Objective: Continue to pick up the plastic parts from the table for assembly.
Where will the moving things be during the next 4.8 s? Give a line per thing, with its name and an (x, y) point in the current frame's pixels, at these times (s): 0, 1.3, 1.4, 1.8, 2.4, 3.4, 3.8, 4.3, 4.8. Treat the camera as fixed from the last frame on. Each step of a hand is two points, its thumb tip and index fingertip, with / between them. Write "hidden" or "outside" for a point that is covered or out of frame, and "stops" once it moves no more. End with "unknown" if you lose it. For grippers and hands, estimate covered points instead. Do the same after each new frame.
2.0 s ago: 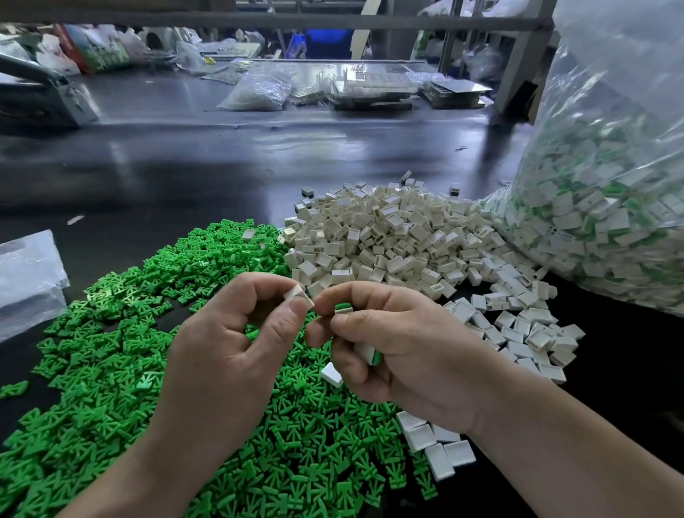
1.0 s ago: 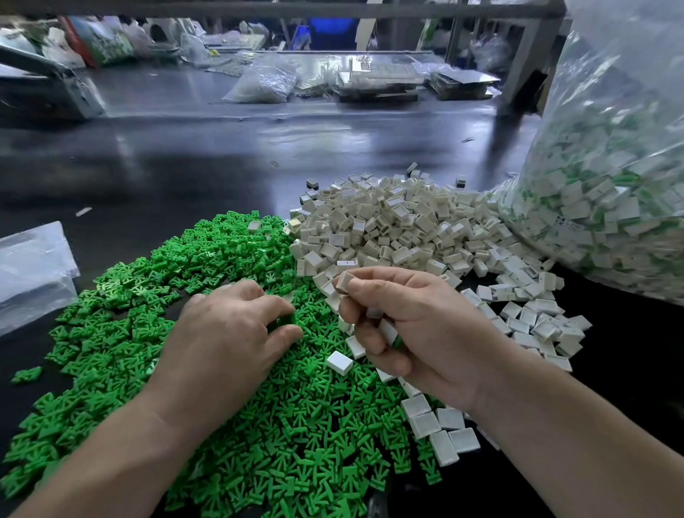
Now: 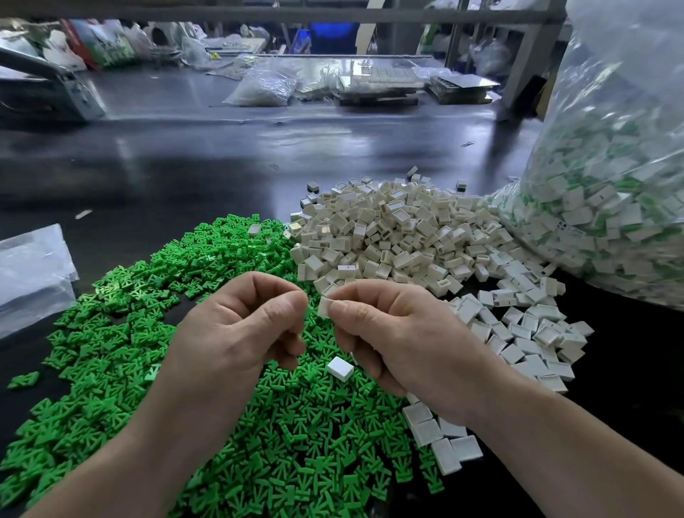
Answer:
white plastic housing: (341, 368) (341, 368) (341, 368) (341, 368) hidden (334, 357) (340, 325) (347, 282) (341, 299)
left hand: (310, 305)/(305, 308) (305, 293)/(338, 284) (307, 297)/(337, 289) (301, 295)/(329, 289) (313, 299)/(334, 288) (348, 353)/(332, 346) (330, 314)/(318, 327) (307, 326)/(294, 303) (307, 326)/(302, 331)
right hand: (327, 305)/(325, 328) (326, 297)/(328, 322) (324, 300)/(325, 328) (324, 307)/(314, 333) (321, 292)/(320, 326) (349, 287)/(361, 302) (339, 311)/(330, 311) (353, 283)/(348, 294) (342, 303)/(339, 307)

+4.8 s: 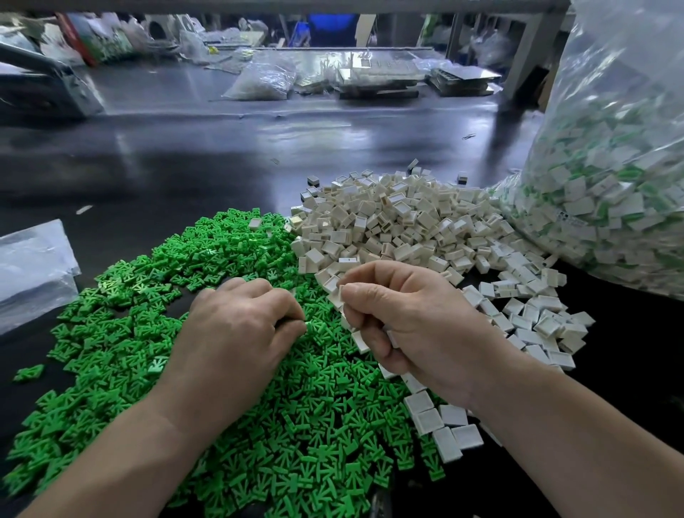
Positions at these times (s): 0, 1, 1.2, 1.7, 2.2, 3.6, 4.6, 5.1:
white plastic housing: (342, 290) (331, 293) (327, 296) (327, 305) (319, 314) (336, 301) hidden hidden
white plastic housing: hidden hidden hidden hidden hidden hidden (321, 306) (353, 286)
green plastic clip: hidden (307, 291) (317, 295) (317, 304) hidden hidden hidden hidden
handful of assembled white and green parts: (391, 337) (388, 342) (388, 346) (386, 350) hidden (381, 343) (408, 319) (398, 328)
left hand: (309, 318)/(303, 323) (305, 300)/(314, 283) (311, 305)/(311, 288) (319, 288)/(343, 281) (321, 305)/(337, 295) (332, 305)/(337, 297) (334, 315)/(340, 283) (342, 316)/(322, 277)
right hand: (343, 294)/(340, 298) (330, 291)/(342, 312) (328, 295)/(336, 314) (331, 301)/(326, 322) (322, 309)/(320, 328) (332, 293)/(338, 315) (358, 273)/(362, 280) (347, 276)/(357, 295)

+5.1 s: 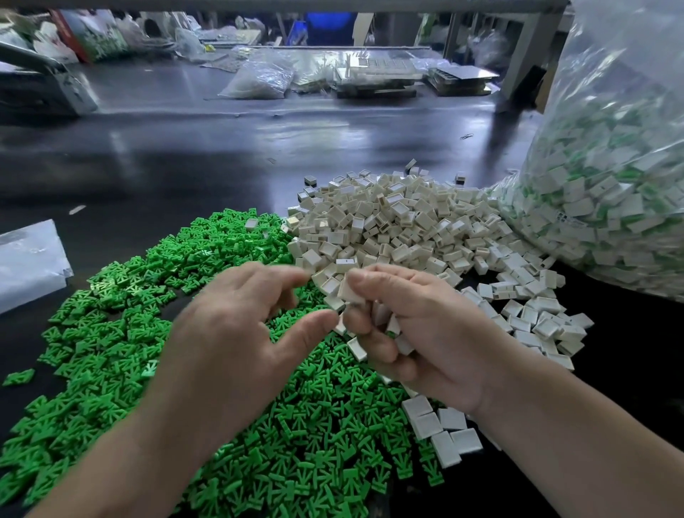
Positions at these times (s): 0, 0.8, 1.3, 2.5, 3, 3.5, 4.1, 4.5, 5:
white plastic housing: (351, 288) (342, 291) (325, 304) (319, 318) (352, 292) (386, 265) hidden hidden hidden
green plastic clip: hidden hidden (316, 306) hidden hidden (373, 266) hidden hidden hidden
handful of assembled white and green parts: (397, 331) (397, 336) (386, 349) (387, 361) (386, 365) (408, 313) (402, 318) (393, 327) (389, 333)
left hand: (340, 320)/(319, 280) (299, 313)/(305, 307) (318, 322)/(313, 306) (320, 309)/(342, 296) (327, 318)/(337, 295) (273, 275)/(290, 270) (281, 306)/(296, 276) (285, 303)/(297, 277) (292, 314)/(311, 289)
right hand: (344, 278)/(354, 298) (338, 297)/(338, 294) (323, 306)/(335, 316) (319, 313)/(313, 331) (319, 313)/(304, 323) (373, 268)/(378, 281) (356, 275)/(362, 279) (343, 290)/(346, 290) (338, 296)/(341, 297)

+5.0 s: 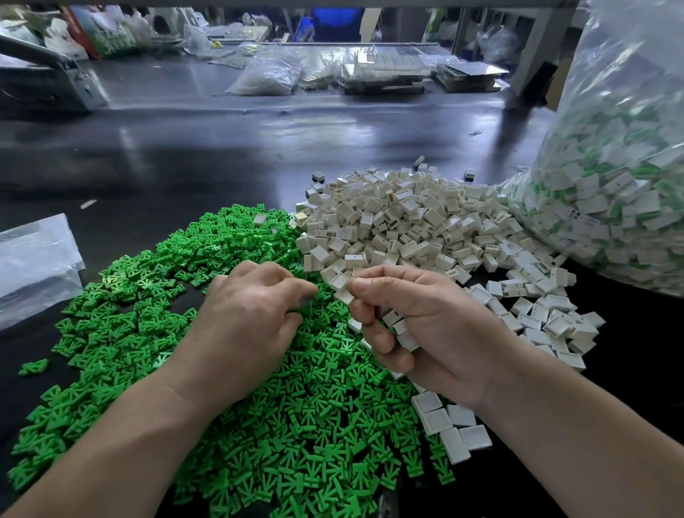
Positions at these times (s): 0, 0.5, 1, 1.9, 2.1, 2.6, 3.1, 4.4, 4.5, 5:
white plastic housing: hidden (270, 318) (309, 292) (339, 319) (345, 303) (337, 292) (333, 296) (334, 304) stops
green plastic clip: hidden hidden hidden hidden hidden (316, 286) (324, 294) (326, 302) (327, 299) hidden
handful of assembled white and green parts: (399, 328) (399, 330) (388, 343) (392, 340) (393, 339) (389, 343) hidden (389, 351) (389, 349) (389, 358)
left hand: (301, 309)/(319, 284) (280, 314)/(283, 300) (317, 294)/(312, 291) (337, 304)/(340, 289) (311, 285)/(310, 277) (309, 276)/(308, 283) (314, 282)/(320, 296) (327, 295)/(348, 285) (327, 293)/(347, 283) (332, 302)/(343, 288)
right hand: (348, 290)/(351, 292) (346, 295)/(349, 295) (333, 297)/(340, 311) (331, 325)/(325, 325) (340, 314)/(340, 297) (332, 302)/(336, 311) (338, 294)/(336, 311) (335, 298)/(334, 325) stops

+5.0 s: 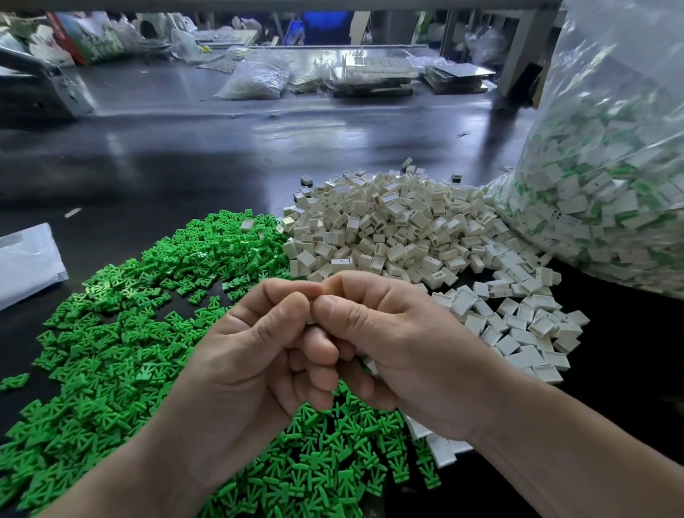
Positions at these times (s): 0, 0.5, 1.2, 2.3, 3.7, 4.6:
handful of assembled white and green parts: (370, 364) (360, 364) (407, 296) (373, 343) (371, 337) (372, 344)
left hand: (308, 311)/(322, 296) (306, 303)/(319, 292) (345, 333)/(355, 288) (315, 306)/(320, 278) (303, 317)/(301, 309) (305, 307)/(318, 291)
right hand: (316, 304)/(312, 331) (306, 295)/(311, 330) (371, 257)/(369, 253) (319, 294)/(317, 305) (325, 292)/(334, 308) (321, 296)/(328, 311)

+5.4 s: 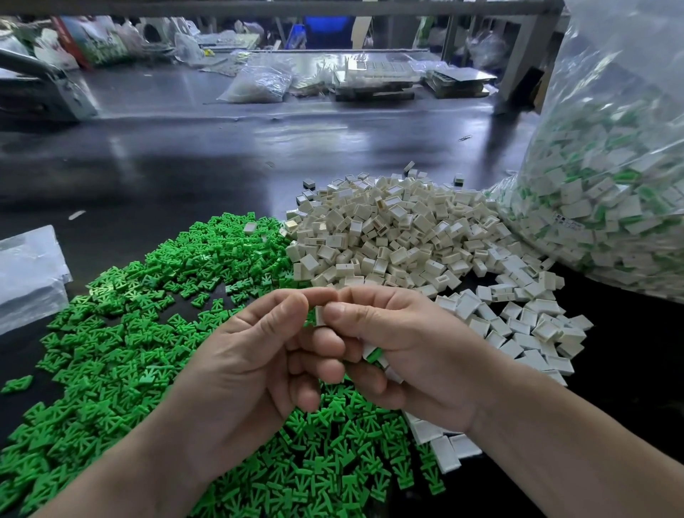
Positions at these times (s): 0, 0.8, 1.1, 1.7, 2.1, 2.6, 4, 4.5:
white plastic housing: (321, 315) (316, 318) (310, 312) (374, 270) (414, 244) hidden hidden hidden
white plastic housing: hidden hidden hidden hidden hidden (352, 329) (326, 317) (335, 316)
green plastic clip: (311, 316) (310, 319) (298, 310) (362, 267) (403, 239) hidden hidden hidden
handful of assembled white and green parts: (379, 360) (375, 364) (368, 361) (362, 364) (427, 293) (419, 300) (377, 348) (383, 347)
left hand: (313, 306)/(340, 294) (309, 319)/(331, 303) (297, 294)/(325, 305) (313, 311)/(330, 306) (306, 297)/(313, 284) (353, 358)/(364, 341) (335, 329)/(331, 284) (341, 330)/(336, 290)
right hand: (323, 312)/(314, 334) (316, 315)/(308, 335) (311, 305)/(313, 328) (306, 303)/(309, 329) (398, 246)/(397, 246) (374, 256)/(380, 260) (328, 302)/(329, 317) (324, 306)/(333, 329)

